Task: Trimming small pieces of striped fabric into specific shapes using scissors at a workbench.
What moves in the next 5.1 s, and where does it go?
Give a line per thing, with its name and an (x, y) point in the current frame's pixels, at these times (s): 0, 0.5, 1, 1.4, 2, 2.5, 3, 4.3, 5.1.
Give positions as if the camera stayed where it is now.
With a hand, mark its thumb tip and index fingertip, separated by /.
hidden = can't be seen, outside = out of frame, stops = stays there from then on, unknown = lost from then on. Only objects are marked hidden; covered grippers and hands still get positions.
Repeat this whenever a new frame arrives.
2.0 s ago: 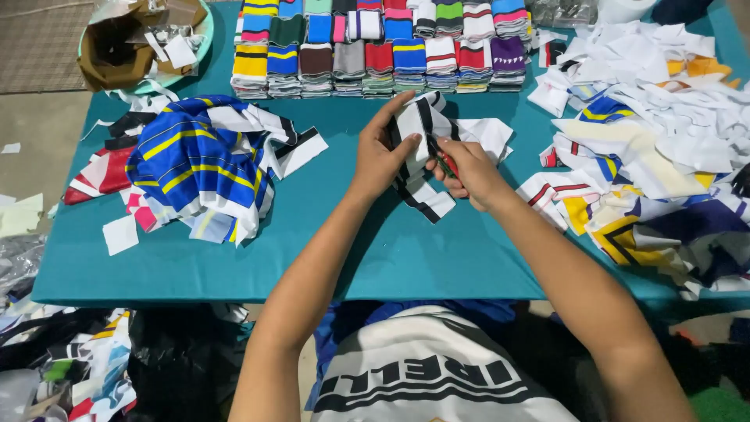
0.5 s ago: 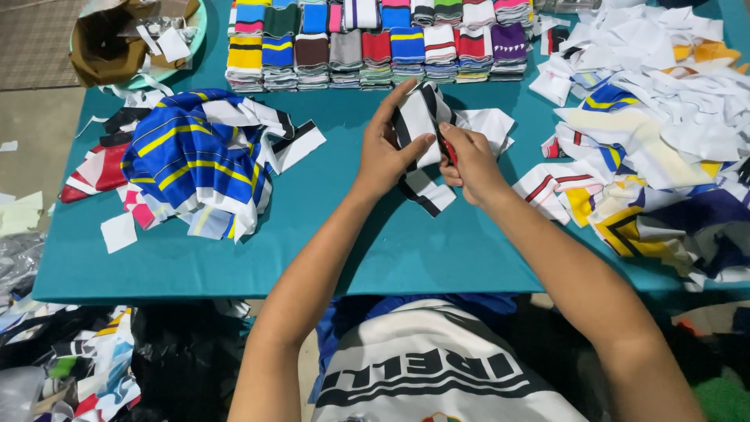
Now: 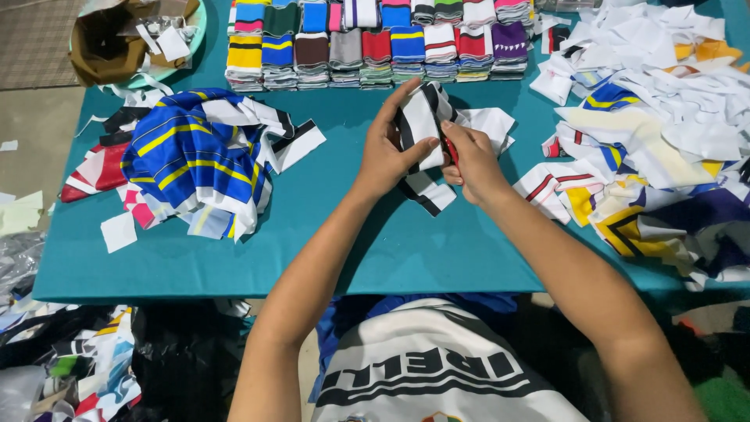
red-handled thread snips: (449, 147) (451, 144) (451, 143) (452, 143) (475, 117) (522, 102) (491, 110) (446, 153) (442, 140)
left hand: (439, 138)/(416, 78) (445, 147)/(425, 84) (446, 151)/(427, 85) (444, 155)/(430, 87) (371, 105)/(380, 82) (409, 114)/(416, 101) (406, 117)/(414, 94) (420, 133)/(405, 81) (429, 141)/(419, 85)
right hand: (444, 122)/(444, 150) (444, 120)/(447, 148) (445, 118)/(445, 149) (447, 120)/(444, 147) (456, 134)/(475, 109) (498, 82)/(506, 78) (474, 101)/(482, 91) (440, 129)/(433, 153) (438, 132)/(439, 153)

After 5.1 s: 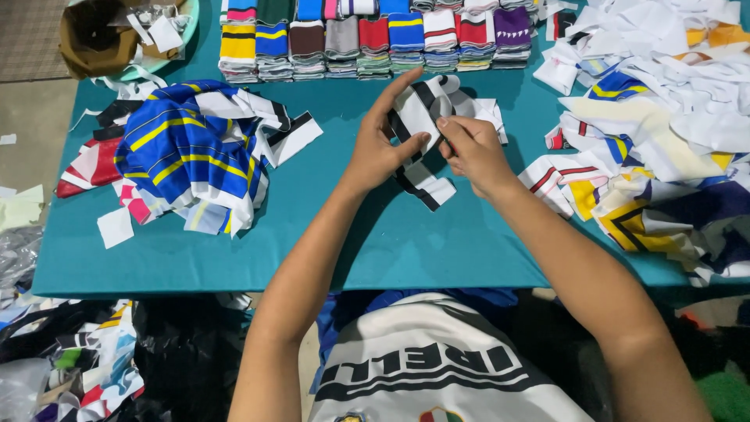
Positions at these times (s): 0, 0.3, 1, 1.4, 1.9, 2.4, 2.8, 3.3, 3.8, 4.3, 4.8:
red-handled thread snips: (443, 131) (446, 137) (447, 140) (449, 140) (451, 142) (452, 142) (450, 141) (452, 142) (453, 141) (472, 117) (527, 104)
white fabric piece with black stripes: (438, 111) (440, 114) (439, 111) (437, 111) (440, 113) (440, 111) (440, 110) (440, 111) (442, 111) (432, 112) (454, 105)
white fabric strip with black edge: (418, 179) (421, 180) (420, 180) (419, 180) (423, 182) (423, 181) (423, 181) (424, 183) (425, 185) (410, 162) (406, 159)
left hand: (429, 132)/(419, 73) (432, 137)/(427, 77) (432, 138)/(422, 74) (428, 135)/(416, 69) (437, 145)/(430, 77) (437, 144)/(428, 76) (437, 145)/(429, 75) (440, 150)/(432, 79) (436, 155)/(437, 83) (386, 94)/(397, 75) (400, 110)/(399, 71)
right hand: (439, 122)/(440, 144) (441, 119)/(444, 142) (441, 121)/(445, 145) (442, 120)/(443, 144) (444, 117)/(449, 142) (445, 117)/(447, 142) (443, 118)/(444, 141) (443, 117)/(446, 142) (446, 116)/(446, 140) (443, 116)/(452, 112) (516, 87)/(512, 94)

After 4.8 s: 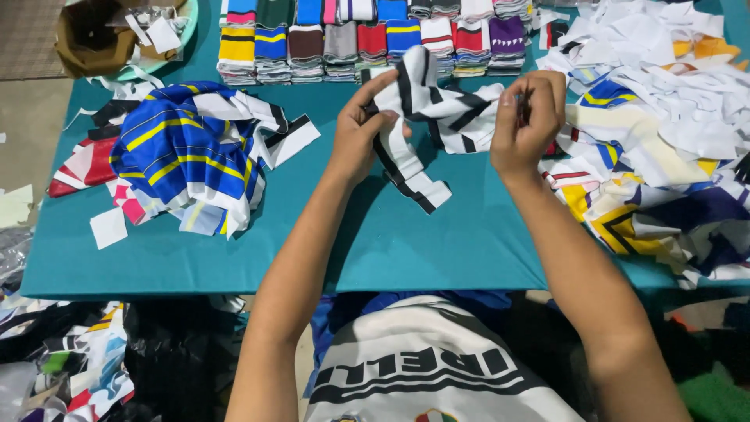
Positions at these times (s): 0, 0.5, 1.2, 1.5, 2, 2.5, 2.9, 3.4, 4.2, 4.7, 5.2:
red-handled thread snips: (523, 108) (470, 107) (436, 148) (434, 143) (436, 140) (441, 142) (439, 142) (438, 142) (440, 143) stops
white fabric piece with black stripes: (451, 108) (436, 122) (426, 112) stops
white fabric strip with black edge: (403, 162) (408, 170) (408, 173) (411, 176) (414, 180) (417, 183) stops
left hand: (397, 113)/(396, 74) (387, 107)/(400, 96) (410, 120)/(393, 71) (419, 128)/(408, 78) (419, 128)/(401, 72) (427, 134)/(412, 77) (423, 129)/(402, 71) (423, 129)/(402, 70) (424, 131)/(405, 72) (427, 136)/(413, 75) (429, 141)/(417, 78)
right hand: (512, 91)/(508, 98) (463, 104)/(469, 91) (431, 126)/(412, 152) (430, 125)/(429, 151) (434, 122)/(436, 146) (435, 119)/(451, 147) (435, 122)/(436, 146) (434, 122)/(435, 146) (434, 122)/(439, 148) stops

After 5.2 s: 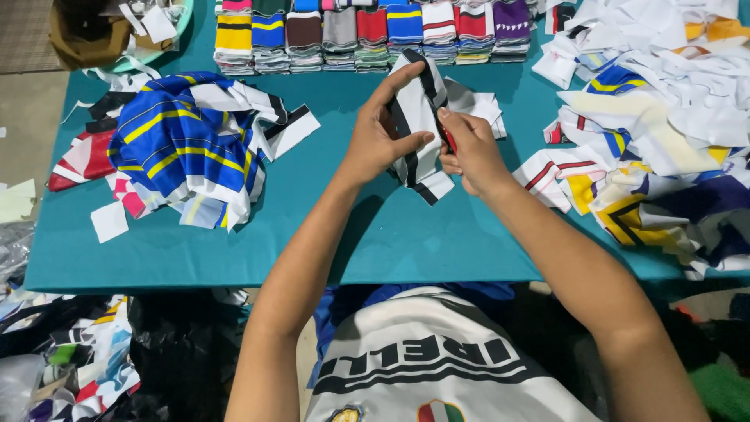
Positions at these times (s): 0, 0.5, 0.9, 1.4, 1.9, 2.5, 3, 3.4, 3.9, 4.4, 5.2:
red-handled thread snips: (448, 135) (447, 134) (451, 134) (452, 133) (453, 134) (455, 133) (457, 132) (455, 132) (458, 128) (480, 101) (431, 140)
white fabric piece with black stripes: (431, 103) (432, 103) (437, 102) (439, 102) (439, 102) (445, 102) (446, 101) (446, 101) (446, 101) (442, 109) (462, 105)
white fabric strip with black edge: (422, 179) (421, 180) (424, 179) (425, 179) (424, 179) (427, 181) (427, 182) (427, 181) (425, 176) (404, 154) (409, 162)
left hand: (433, 134)/(420, 68) (434, 135)/(423, 67) (440, 141)/(430, 72) (443, 144)/(433, 75) (444, 144)/(433, 73) (447, 149)/(438, 74) (448, 147)/(435, 70) (448, 150)/(438, 70) (442, 143)/(428, 68) (379, 97)/(382, 70) (401, 99)/(396, 63)
right hand: (441, 111)/(446, 139) (441, 110)/(443, 138) (446, 106)/(442, 128) (447, 106)/(446, 132) (447, 106)/(449, 134) (450, 102)/(451, 131) (452, 102)/(452, 130) (451, 102)/(449, 131) (457, 99)/(449, 132) (464, 99)/(469, 97) (431, 113)/(422, 159)

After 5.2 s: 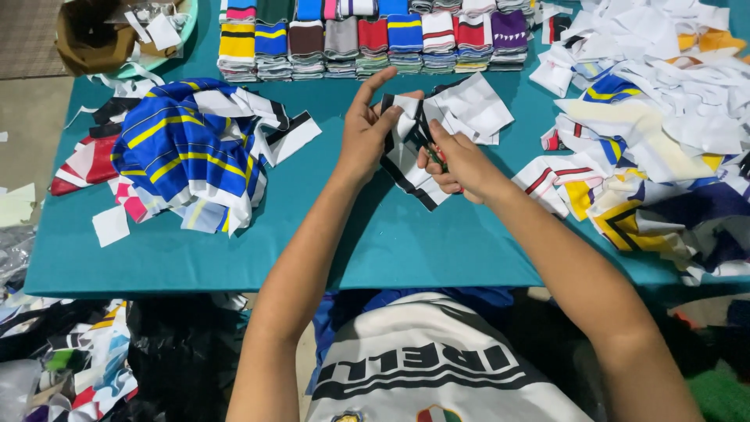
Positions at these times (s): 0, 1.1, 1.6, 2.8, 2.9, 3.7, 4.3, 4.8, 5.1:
red-handled thread snips: (431, 147) (438, 135) (440, 137) (443, 136) (443, 136) (448, 133) (441, 134) (473, 120) (511, 98)
white fabric strip with black edge: (409, 168) (417, 166) (417, 167) (418, 166) (418, 166) (419, 163) (404, 142) (374, 119) (400, 113)
left hand: (401, 106)/(396, 71) (425, 123)/(410, 84) (425, 123)/(411, 84) (430, 127)/(419, 82) (430, 126)/(420, 82) (431, 128)/(421, 82) (400, 100)/(400, 72) (278, 67)/(265, 52) (267, 69)/(255, 54)
right hand: (431, 119)/(422, 165) (440, 111)/(429, 149) (440, 110)/(430, 149) (442, 110)/(442, 149) (442, 110)/(441, 149) (448, 105)/(447, 146) (409, 163)/(418, 155) (447, 148)/(442, 141) (487, 120)/(480, 105)

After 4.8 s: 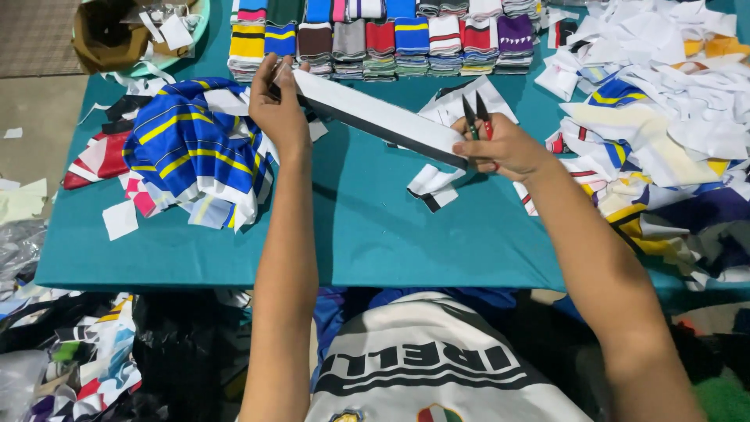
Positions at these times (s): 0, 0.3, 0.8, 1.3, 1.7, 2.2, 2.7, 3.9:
red-handled thread snips: (479, 122) (517, 101) (486, 122) (486, 114) (481, 113) (507, 96) (526, 89) (499, 100)
white fabric piece with black stripes: (459, 109) (459, 109) (459, 109) (459, 109) (459, 109) (459, 109) (459, 109) (443, 143)
white fabric strip with black edge: (381, 121) (406, 115) (442, 150) (448, 138) (443, 135) (411, 127) (223, 100) (253, 122)
left hand: (287, 68)/(275, 54) (277, 70)/(265, 55) (396, 102)/(406, 83) (441, 141)/(438, 107) (433, 127)/(439, 113) (388, 108)/(411, 86) (243, 103)/(209, 86) (445, 163)/(435, 161)
right hand: (453, 150)/(448, 142) (493, 123)/(486, 108) (464, 147)/(458, 135) (453, 130)/(444, 103) (449, 132)/(441, 103) (472, 102)/(468, 95) (497, 84)/(496, 83) (467, 90)/(473, 110)

